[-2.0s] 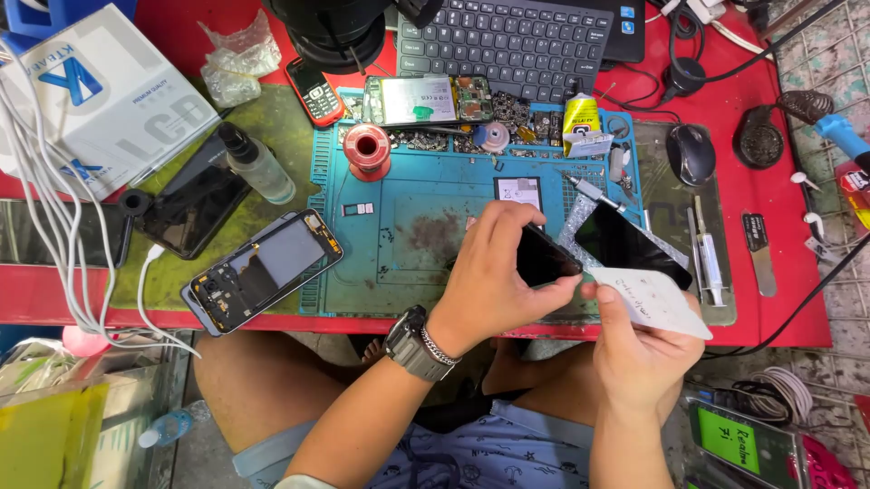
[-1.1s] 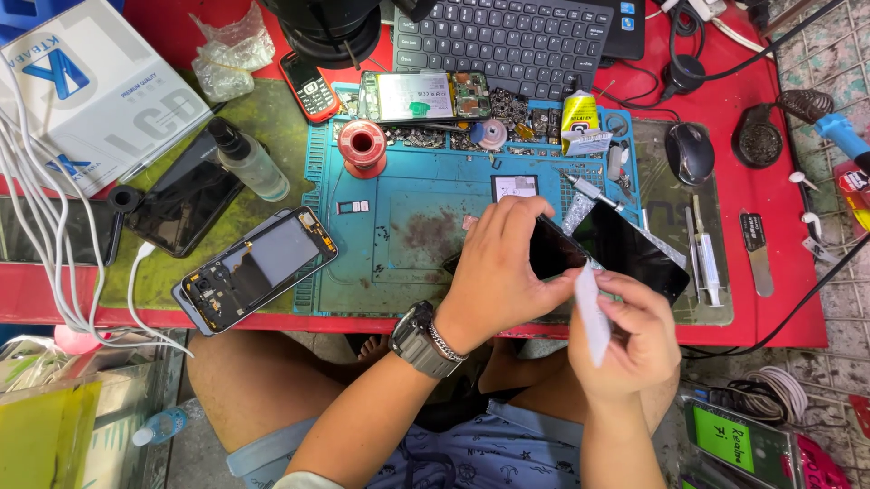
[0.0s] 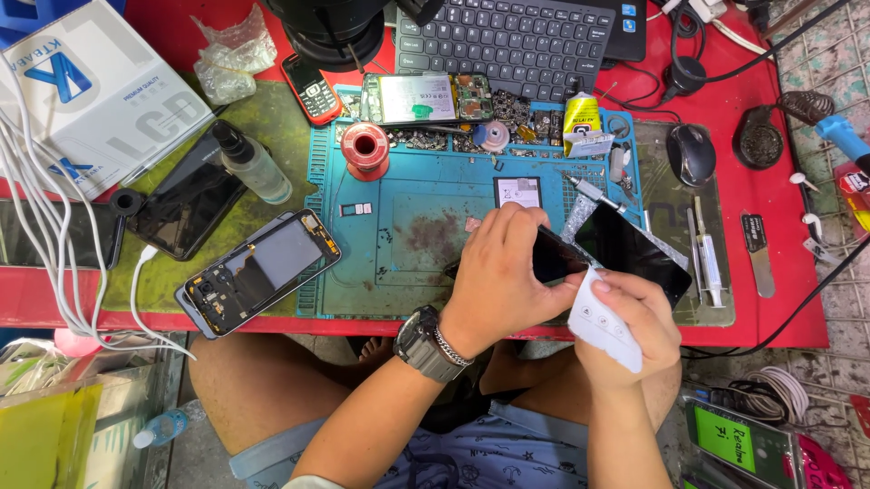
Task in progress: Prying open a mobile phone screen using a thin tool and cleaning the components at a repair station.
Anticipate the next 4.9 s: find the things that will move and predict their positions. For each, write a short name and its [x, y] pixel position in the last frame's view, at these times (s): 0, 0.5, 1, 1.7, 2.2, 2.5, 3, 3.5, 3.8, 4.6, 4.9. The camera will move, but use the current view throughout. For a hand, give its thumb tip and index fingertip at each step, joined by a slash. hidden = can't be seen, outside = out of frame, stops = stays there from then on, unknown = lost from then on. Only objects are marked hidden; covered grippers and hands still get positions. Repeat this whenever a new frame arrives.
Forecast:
thin white prying card: [604, 321] [638, 293] [651, 275] [600, 327] [575, 322] [577, 325] [646, 298] [631, 302] [609, 323] [580, 334] [584, 338]
left hand: [567, 277]/[544, 228] [570, 279]/[544, 229] [569, 278]/[543, 231] [566, 272]/[536, 231] [584, 274]/[539, 233] [585, 276]/[533, 236] [571, 275]/[536, 237] [563, 273]/[535, 232] [563, 275]/[535, 236] [560, 281]/[534, 245] [574, 275]/[532, 252]
right hand: [581, 280]/[590, 289] [584, 279]/[602, 283] [603, 275]/[605, 286] [593, 305]/[598, 295] [572, 305]/[589, 291] [576, 306]/[589, 290] [603, 278]/[606, 275] [586, 274]/[598, 280] [580, 278]/[592, 293] [559, 315]/[582, 297] [570, 319]/[586, 303]

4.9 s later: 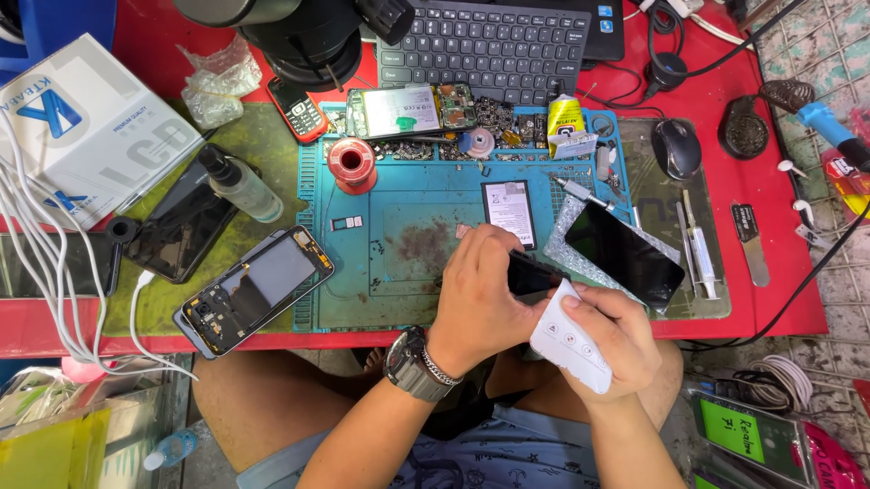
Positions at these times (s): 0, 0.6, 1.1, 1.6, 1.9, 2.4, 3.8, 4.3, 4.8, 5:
thin white prying card: [571, 338] [631, 307] [630, 298] [629, 307] [625, 308] [648, 316] [612, 306] [640, 285] [611, 307] [613, 307]
left hand: [557, 277]/[514, 256] [548, 282]/[520, 254] [545, 284]/[518, 249] [560, 297]/[529, 246] [562, 294]/[527, 245] [560, 280]/[528, 244] [560, 272]/[527, 246] [561, 275]/[534, 246] [559, 272]/[526, 246] [557, 271]/[522, 247]
right hand: [557, 320]/[572, 303] [573, 285]/[583, 286] [571, 283]/[576, 290] [572, 286]/[582, 291] [571, 288]/[581, 286] [592, 286]/[598, 287] [581, 283]/[584, 289] [587, 276]/[596, 279] [579, 275]/[585, 283] [581, 280]/[582, 285]

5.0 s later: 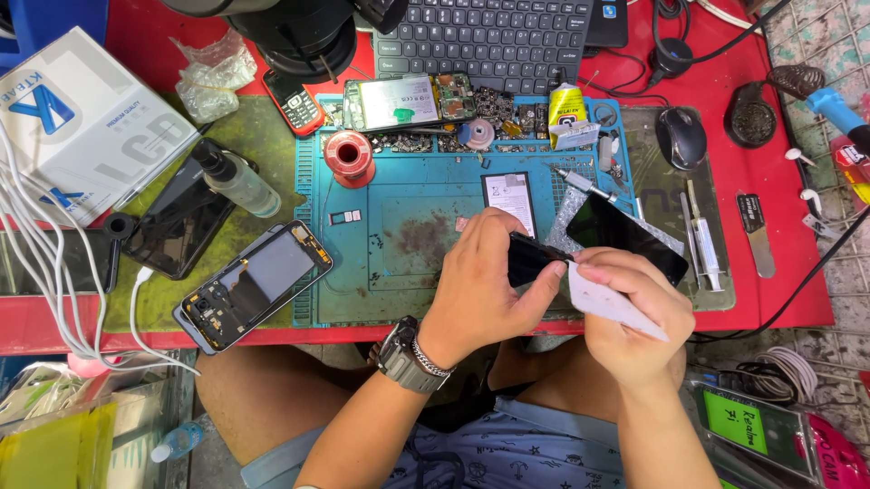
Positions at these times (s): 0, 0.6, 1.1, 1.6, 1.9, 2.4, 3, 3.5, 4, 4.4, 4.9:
black smartphone with screen: [527, 259] [531, 261] [531, 260] [539, 262] [533, 262] [527, 264] [518, 264] [517, 264] [517, 265] [520, 267] [498, 398]
thin white prying card: [613, 302] [631, 281] [612, 301] [615, 312] [618, 309] [621, 295] [610, 304] [608, 308] [626, 268] [626, 258] [592, 421]
left hand: [556, 265]/[521, 241] [559, 267]/[525, 240] [558, 263]/[524, 241] [560, 266]/[530, 247] [556, 267]/[524, 248] [552, 270]/[517, 250] [546, 268]/[509, 246] [540, 268]/[507, 246] [544, 270]/[510, 245] [550, 273]/[514, 248] [531, 414]/[489, 375]
right hand: [581, 274]/[582, 279] [584, 268]/[592, 273] [573, 262]/[578, 271] [575, 261]/[583, 269] [569, 258]/[578, 265] [572, 262]/[575, 268] [563, 262]/[569, 268] [555, 263]/[564, 266] [556, 259]/[572, 258] [559, 262]/[573, 258] [548, 413]/[543, 411]

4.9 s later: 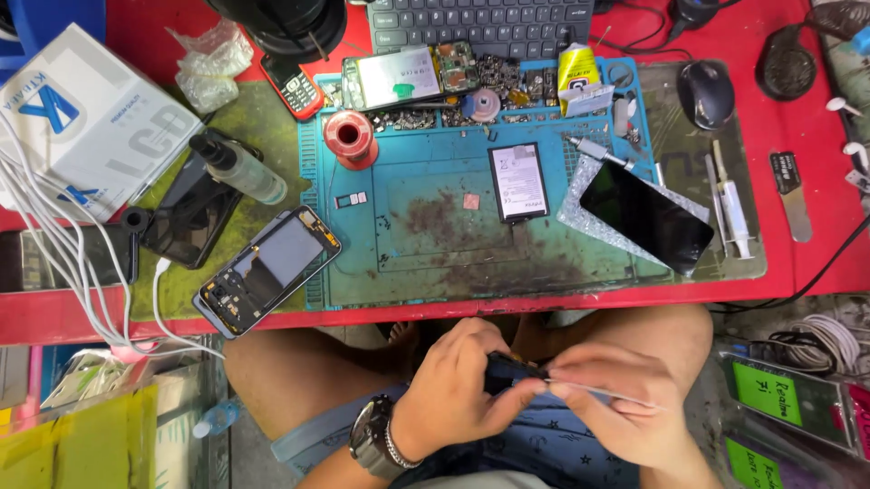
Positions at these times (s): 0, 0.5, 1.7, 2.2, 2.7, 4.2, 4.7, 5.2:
black smartphone with screen: [506, 374] [475, 359] [481, 355] [496, 370] [516, 337] [497, 244] stops
thin white prying card: [605, 394] [544, 348] [589, 416] [587, 436] [589, 399] [617, 250] [627, 232] [611, 229]
left hand: [540, 389]/[497, 350] [498, 352]/[478, 340] [496, 357]/[484, 332] [513, 374]/[499, 343] [542, 336]/[513, 305] [541, 233]/[527, 210] [542, 224]/[528, 206] [550, 221]/[529, 201]
right hand: [560, 387]/[554, 385] [504, 347]/[508, 354] [551, 389]/[561, 375] [572, 422]/[571, 381] [575, 383]/[583, 344] [573, 220]/[578, 229] [585, 210]/[589, 215] [584, 208]/[586, 221]

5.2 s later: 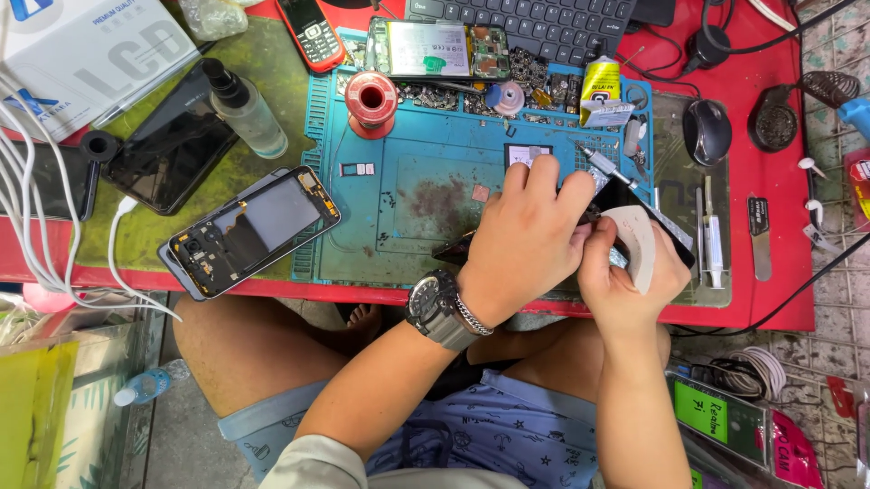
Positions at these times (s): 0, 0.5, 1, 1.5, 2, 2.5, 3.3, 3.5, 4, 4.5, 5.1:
black smartphone with screen: [523, 236] [514, 233] [526, 227] [533, 216] [522, 217] [523, 218] [510, 224] [507, 226] [520, 220] [531, 212] [516, 210]
thin white prying card: [633, 242] [632, 239] [625, 247] [614, 241] [597, 237] [591, 226] [591, 249] [582, 264] [584, 257] [593, 242] [587, 225]
left hand: [577, 225]/[568, 200] [572, 222]/[557, 198] [562, 223]/[545, 206] [544, 219]/[521, 205] [531, 214]/[506, 199] [531, 222]/[508, 201] [531, 228]/[507, 205] [530, 228]/[503, 206] [533, 222]/[511, 203] [535, 217]/[517, 197] [526, 217]/[505, 193]
right hand: [611, 217]/[610, 230] [594, 219]/[593, 225] [585, 219]/[586, 229] [567, 214]/[572, 228] [563, 210]/[559, 225] [560, 211]/[555, 222] [563, 226]/[560, 233] [561, 231]/[555, 236] [567, 220]/[564, 218] [570, 206]/[571, 209] [553, 207]/[551, 225]

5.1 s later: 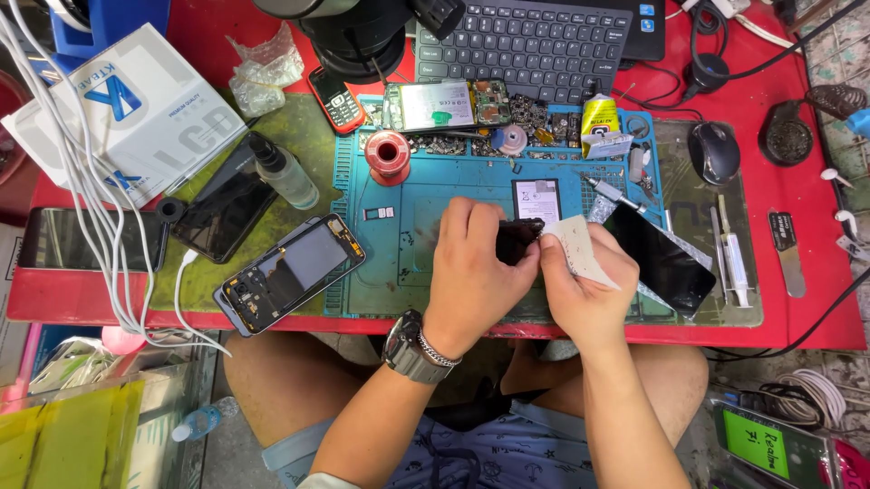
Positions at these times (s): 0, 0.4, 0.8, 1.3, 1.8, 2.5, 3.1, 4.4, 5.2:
black smartphone with screen: [513, 240] [510, 241] [527, 254] [519, 237] [527, 236] [537, 242] [531, 248] [532, 249] [537, 264]
thin white prying card: [580, 250] [583, 247] [641, 299] [585, 262] [565, 258] [558, 268] [548, 276] [551, 273] [615, 270]
left hand: [524, 246]/[500, 226] [526, 246]/[497, 228] [544, 255]/[513, 240] [533, 242]/[506, 220] [534, 241]/[510, 220] [538, 246]/[516, 240] [541, 246]/[510, 249] [535, 251]/[511, 244] [546, 266]/[524, 249]
right hand: [548, 236]/[548, 252] [551, 243]/[551, 253] [620, 269]/[626, 272] [578, 255]/[592, 238] [569, 251]/[568, 238] [579, 264]/[557, 244] [568, 277]/[551, 254] [574, 277]/[549, 252] [597, 262]/[576, 263]

